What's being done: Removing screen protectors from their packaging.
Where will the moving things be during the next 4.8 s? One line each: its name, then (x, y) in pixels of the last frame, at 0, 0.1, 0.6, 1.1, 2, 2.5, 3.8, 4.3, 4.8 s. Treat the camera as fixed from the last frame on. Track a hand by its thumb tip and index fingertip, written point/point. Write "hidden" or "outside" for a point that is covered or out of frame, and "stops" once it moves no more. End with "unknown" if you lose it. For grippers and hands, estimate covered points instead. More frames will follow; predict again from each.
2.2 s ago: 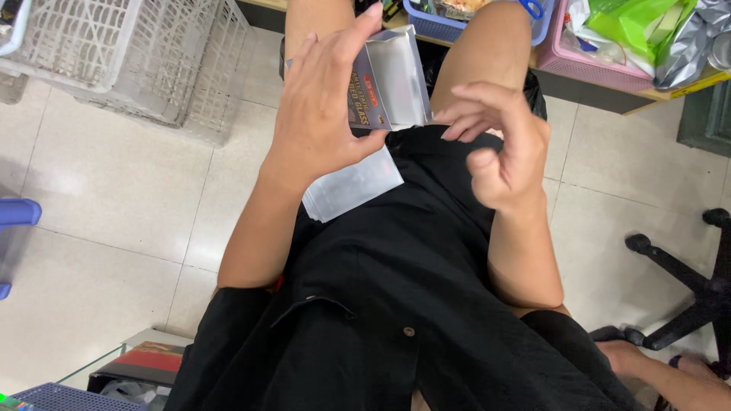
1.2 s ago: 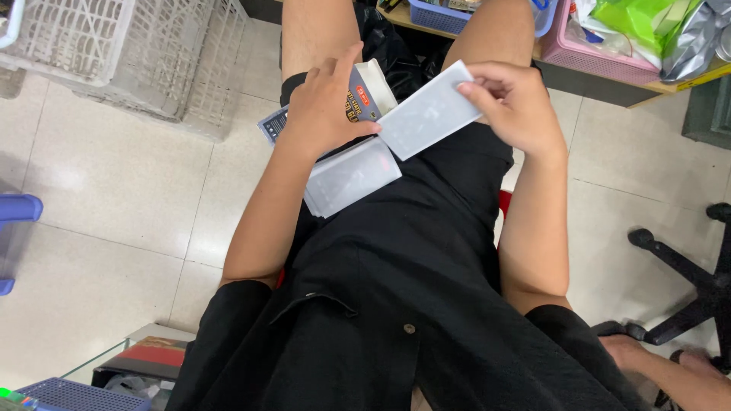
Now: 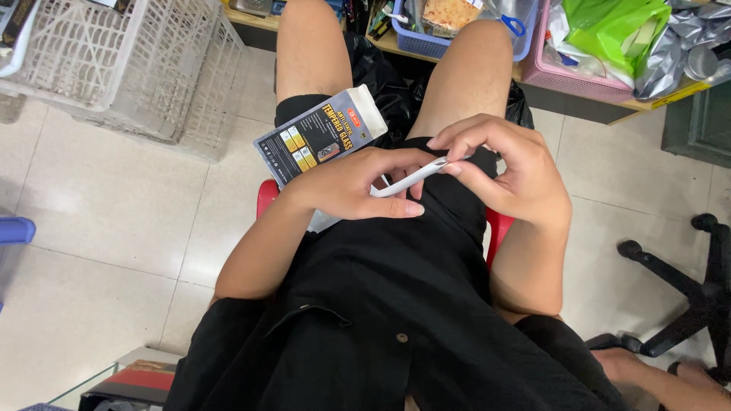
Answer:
translucent white sleeve: (405, 180) (405, 182) (412, 184) (407, 130) (357, 107) (352, 110) (403, 169) (394, 157) (400, 155)
printed glass screen protector: hidden hidden hidden (521, 206) (393, 106) (393, 113) (460, 154) (583, 139) (515, 118)
left hand: (419, 215)/(431, 189) (418, 214)/(438, 179) (416, 218)/(436, 185) (411, 150)/(438, 117) (348, 105)/(414, 115) (348, 115)/(400, 108) (430, 175)/(454, 152) (416, 156)/(422, 136) (412, 161)/(411, 134)
right hand: (446, 166)/(455, 157) (449, 163)/(456, 156) (455, 173)/(450, 167) (608, 134)/(572, 134) (406, 209)/(396, 157) (382, 241)/(356, 173) (470, 149)/(480, 133) (649, 142)/(705, 118) (563, 120)/(598, 108)

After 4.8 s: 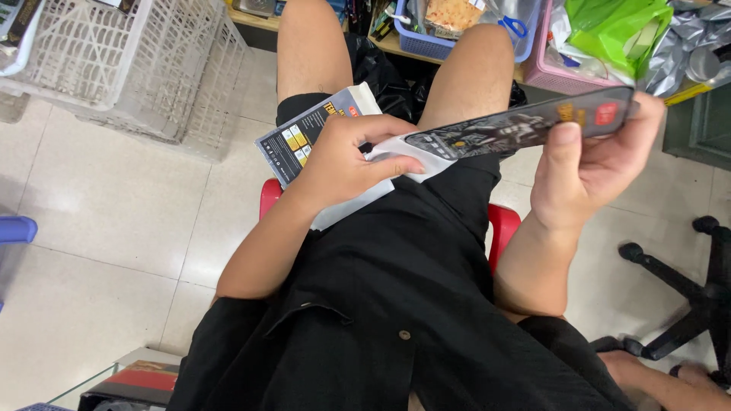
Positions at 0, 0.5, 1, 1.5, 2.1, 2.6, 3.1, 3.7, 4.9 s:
tempered glass retail box: (313, 132) (313, 132) (320, 131) (348, 108) (363, 91) (371, 99) (365, 101) (344, 111) (335, 125)
translucent white sleeve: (405, 158) (394, 150) (437, 114) (465, 85) (465, 126) (474, 129) (468, 127) hidden hidden
printed glass screen protector: (520, 124) (429, 127) hidden hidden hidden hidden hidden hidden hidden
translucent white sleeve: (354, 203) (354, 203) (354, 203) (354, 203) (354, 203) (354, 203) (354, 203) (354, 203) (375, 169)
left hand: (418, 164)/(417, 137) (409, 149)/(409, 137) (393, 125)/(382, 117) (372, 144)/(369, 67) (392, 124)/(398, 66) (400, 135)/(395, 69) (400, 137)/(394, 68) (354, 145)/(356, 51) (364, 114)/(356, 74)
right hand: (568, 128)/(602, 117) (462, 130)/(470, 115) (461, 120)/(475, 99) (495, 102)/(516, 99) (490, 141)/(523, 140) (498, 149)/(541, 145) (491, 148)/(542, 141) (376, 179)/(389, 158) (392, 151)/(396, 137)

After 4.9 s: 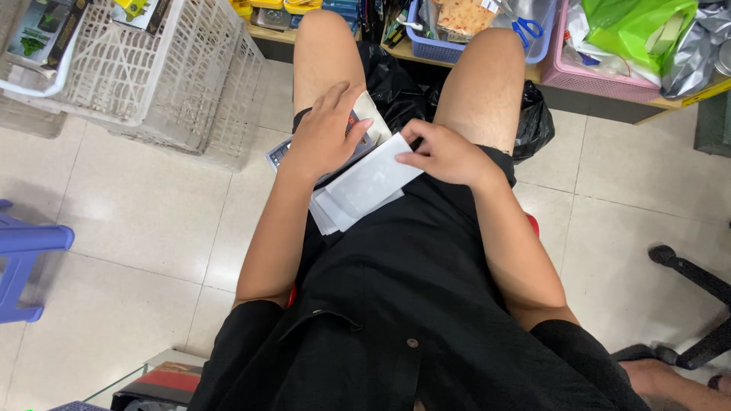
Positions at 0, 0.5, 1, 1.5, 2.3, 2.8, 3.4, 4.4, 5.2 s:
tempered glass retail box: (337, 136) (310, 152) stops
translucent white sleeve: (372, 177) (409, 172) (416, 180) (421, 191) (430, 168) (364, 112) (350, 109) (394, 130) (414, 143)
printed glass screen protector: hidden hidden hidden hidden (448, 200) (400, 141) (393, 133) (428, 161) (441, 175)
left hand: (369, 123)/(360, 86) (418, 205)/(436, 187) (431, 207)/(454, 165) (426, 219)/(449, 178) (423, 201)/(475, 195) (359, 128)/(440, 141) (351, 113)/(397, 117) (394, 128)/(453, 162) (407, 146)/(461, 173)
right hand: (398, 158)/(403, 144) (438, 157)/(452, 143) (463, 149)/(468, 148) (455, 173)/(461, 162) (486, 156)/(490, 152) (439, 211)/(442, 153) (371, 251)/(351, 207) (474, 161)/(425, 107) (503, 125)/(452, 67)

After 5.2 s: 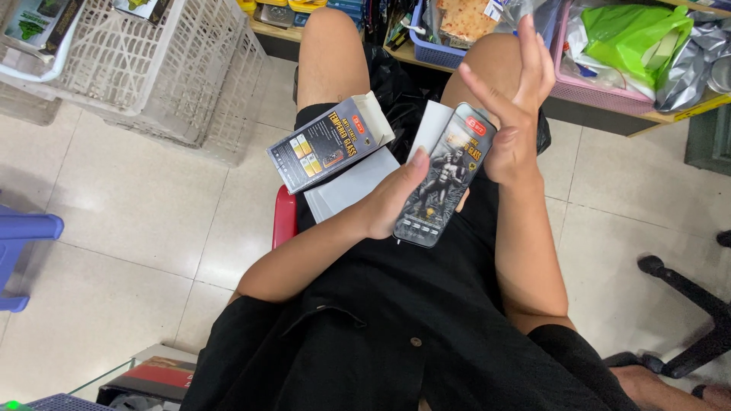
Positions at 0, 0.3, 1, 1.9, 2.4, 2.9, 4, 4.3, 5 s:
tempered glass retail box: (330, 142) (330, 142) (330, 142) (330, 142) (330, 142) (333, 131) (392, 108) (365, 116) (338, 135)
translucent white sleeve: (426, 139) (437, 158) (406, 171) (418, 158) (404, 142) (457, 106) hidden hidden hidden
printed glass screen protector: (445, 175) (457, 174) (473, 173) (493, 134) hidden hidden hidden hidden hidden
translucent white sleeve: (351, 186) (351, 186) (351, 186) (351, 186) (351, 186) (351, 186) (351, 186) (351, 186) (409, 165)
left hand: (413, 144)/(465, 173) (434, 162)/(461, 167) (424, 163)/(430, 148) (421, 159)/(422, 139) (415, 142)/(413, 123) (379, 148)/(366, 97) (396, 141)/(393, 66) (381, 144)/(381, 51) (374, 159)/(361, 81)
right hand: (512, 126)/(462, 67) (491, 155)/(483, 125) (492, 163)/(495, 147) (527, 124)/(615, 91) (440, 150)/(459, 140) (494, 107)/(512, 109) (500, 123)/(485, 97) (386, 166)/(387, 144) (435, 149)/(429, 117)

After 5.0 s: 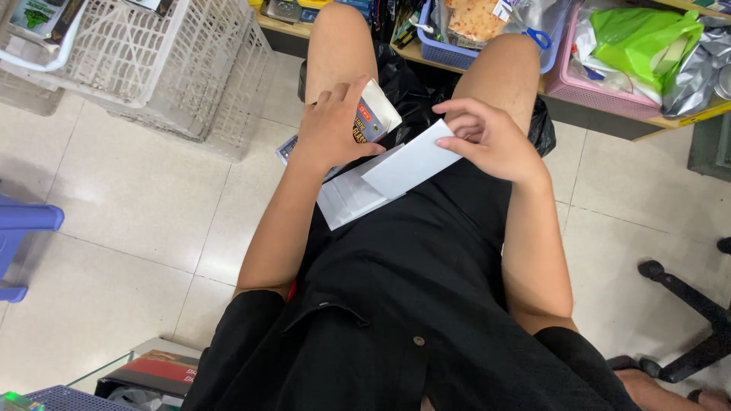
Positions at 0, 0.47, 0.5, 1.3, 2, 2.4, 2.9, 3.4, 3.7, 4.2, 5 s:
tempered glass retail box: (343, 129) (348, 132) (329, 146) stops
translucent white sleeve: (413, 160) (431, 175) (432, 175) (421, 205) (442, 203) (422, 150) (426, 158) (426, 204) (352, 120) (332, 124) (437, 176)
screen protector with pale blue backing: hidden hidden hidden hidden hidden (564, 153) (497, 198) (464, 208) (420, 127) (413, 128) (469, 187)
left hand: (378, 155)/(366, 75) (384, 154)/(372, 78) (387, 150)/(372, 78) (439, 215)/(472, 169) (439, 212)/(465, 179) (420, 166)/(450, 126) (436, 142)/(476, 137) (432, 222)/(479, 207) (377, 139)/(447, 138) (364, 123)/(446, 110) (448, 182)/(469, 202)
right hand: (440, 145)/(434, 112) (464, 146)/(479, 131) (464, 148)/(480, 134) (474, 183)/(477, 157) (474, 175)/(473, 170) (654, 152)/(646, 150) (588, 163)/(573, 154) (510, 154)/(504, 141) (450, 235)/(462, 170) (386, 279)/(370, 204) (511, 163)/(505, 126)

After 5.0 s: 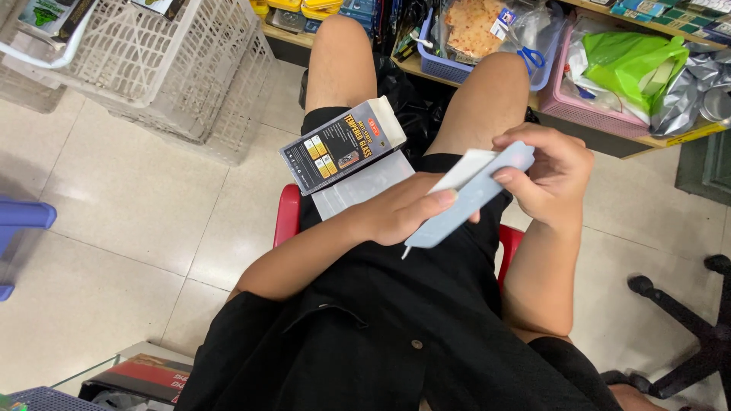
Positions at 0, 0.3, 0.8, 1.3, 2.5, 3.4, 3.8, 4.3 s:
tempered glass retail box: (343, 145) (343, 145) (343, 145) (343, 145) (362, 130) (417, 129) (418, 136) (400, 138)
translucent white sleeve: (455, 177) (430, 176) (429, 162) (417, 154) (462, 111) hidden hidden hidden
screen protector with pale blue backing: (471, 195) (467, 192) (600, 150) (505, 148) hidden hidden hidden hidden
left hand: (451, 190)/(469, 210) (440, 183)/(447, 165) (429, 164)/(430, 144) (427, 156)/(426, 134) (384, 160)/(386, 87) (421, 163)/(427, 95) (418, 171)/(423, 101) (411, 174)/(411, 118)
right hand: (511, 174)/(506, 139) (485, 176)/(494, 163) (689, 173)/(713, 151) (568, 138)/(608, 129) (502, 119)/(520, 117) (485, 172)/(514, 123) (437, 166)/(463, 117) (438, 163)/(435, 118)

